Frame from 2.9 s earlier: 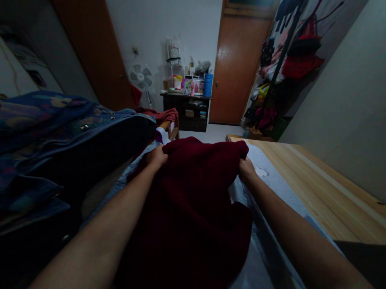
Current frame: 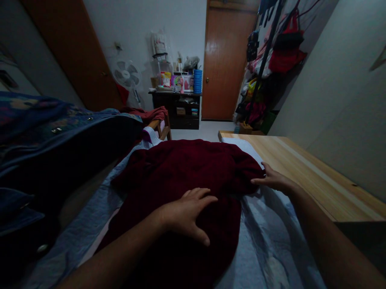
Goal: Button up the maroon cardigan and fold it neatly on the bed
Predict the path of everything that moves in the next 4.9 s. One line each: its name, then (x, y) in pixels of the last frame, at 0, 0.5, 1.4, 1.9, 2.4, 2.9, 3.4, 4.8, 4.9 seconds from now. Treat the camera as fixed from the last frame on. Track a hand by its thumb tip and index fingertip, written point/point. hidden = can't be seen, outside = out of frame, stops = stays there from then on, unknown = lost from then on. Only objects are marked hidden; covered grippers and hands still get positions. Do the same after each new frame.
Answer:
maroon cardigan: (187, 193) (184, 196) (179, 197) (182, 195) (183, 197) (184, 196) (184, 198) (189, 211) (192, 207)
left hand: (207, 246)/(219, 202) (201, 222)/(206, 220) (166, 207)/(171, 205) (178, 202)/(174, 201) (183, 240)/(181, 197) (159, 255)/(172, 208) (144, 247)/(167, 221) (124, 196)/(124, 187) (143, 187)/(144, 181)

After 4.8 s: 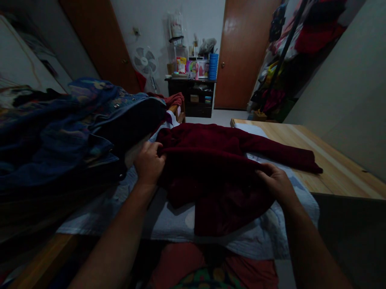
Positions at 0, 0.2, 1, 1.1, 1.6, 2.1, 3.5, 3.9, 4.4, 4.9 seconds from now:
left hand: (164, 153)/(163, 147) (174, 151)/(174, 147) (171, 189)/(159, 168) (173, 188)/(159, 167) (150, 173)/(149, 154) (193, 198)/(195, 187) (187, 191)/(192, 186) (153, 181)/(152, 164) (150, 186)/(146, 166) (145, 188)/(138, 174)
right hand: (255, 171)/(254, 167) (250, 173)/(250, 162) (208, 201)/(200, 185) (203, 202)/(197, 182) (204, 201)/(204, 201) (204, 197)/(202, 192) (251, 165)/(253, 173) (250, 178)/(251, 175) (260, 182)/(258, 180) (278, 202)/(265, 196)

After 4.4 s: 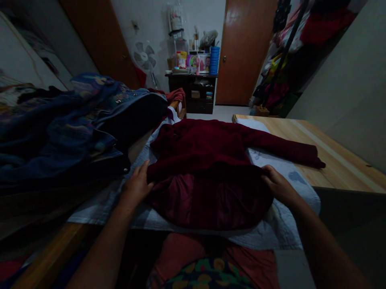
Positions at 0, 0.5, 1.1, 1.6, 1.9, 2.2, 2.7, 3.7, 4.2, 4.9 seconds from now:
maroon cardigan: (208, 161) (207, 166) (207, 169) stops
left hand: (153, 180)/(149, 160) (148, 181)/(142, 168) (147, 190)/(140, 174) (145, 192)/(145, 181) (132, 198)/(140, 180) (139, 200)/(148, 185) (188, 220)/(198, 206) (189, 221)/(190, 216) (186, 202)/(189, 198) (182, 135)/(177, 134)
right hand: (261, 176)/(259, 174) (279, 195)/(266, 189) (274, 206)/(263, 196) (285, 205)/(270, 191) (291, 205)/(275, 189) (290, 209)/(277, 201) (274, 212)/(263, 205) (268, 195)/(267, 192) (271, 180)/(268, 181) (250, 138)/(260, 134)

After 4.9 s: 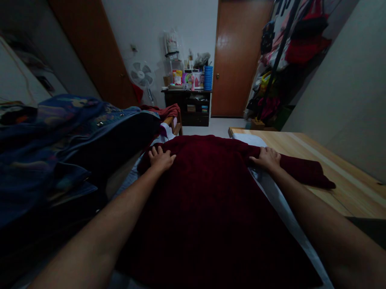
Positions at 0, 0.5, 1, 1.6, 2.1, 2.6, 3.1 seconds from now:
maroon cardigan: (204, 197) (205, 192) (207, 189) (209, 184) stops
left hand: (175, 155)/(169, 154) (178, 149)/(171, 139) (170, 148)/(168, 146) (182, 135)/(180, 137) (192, 148)/(186, 146) (188, 144)/(188, 143) (187, 151)/(183, 147)
right hand: (250, 157)/(260, 151) (257, 154)/(257, 153) (269, 154)/(268, 154) (236, 141)/(238, 142) (228, 138)/(231, 140) (226, 144)/(230, 140) (228, 141)/(226, 141)

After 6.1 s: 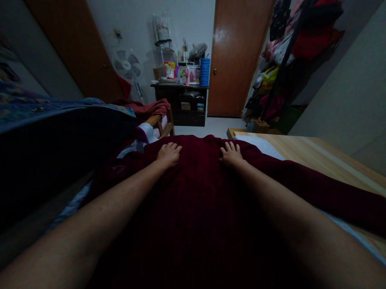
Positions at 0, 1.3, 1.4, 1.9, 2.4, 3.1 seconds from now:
maroon cardigan: (200, 207) (202, 223) (202, 223) (205, 228) (209, 232) (205, 232)
left hand: (179, 153)/(180, 148) (232, 221)/(227, 197) (232, 222)/(227, 197) (237, 227)/(230, 200) (231, 216)/(225, 195) (193, 205)/(192, 191)

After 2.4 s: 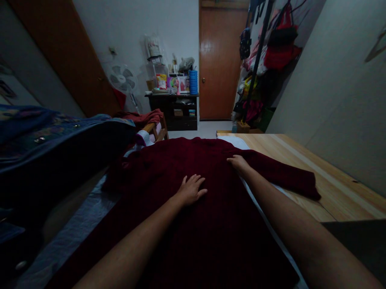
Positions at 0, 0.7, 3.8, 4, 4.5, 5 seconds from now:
left hand: (206, 190)/(204, 179) (180, 186)/(180, 178) (148, 168)/(142, 168) (141, 172)/(137, 173) (131, 180)/(133, 180) (132, 197)/(129, 195)
right hand: (225, 160)/(228, 161) (232, 162)/(236, 163) (181, 190)/(183, 179) unknown

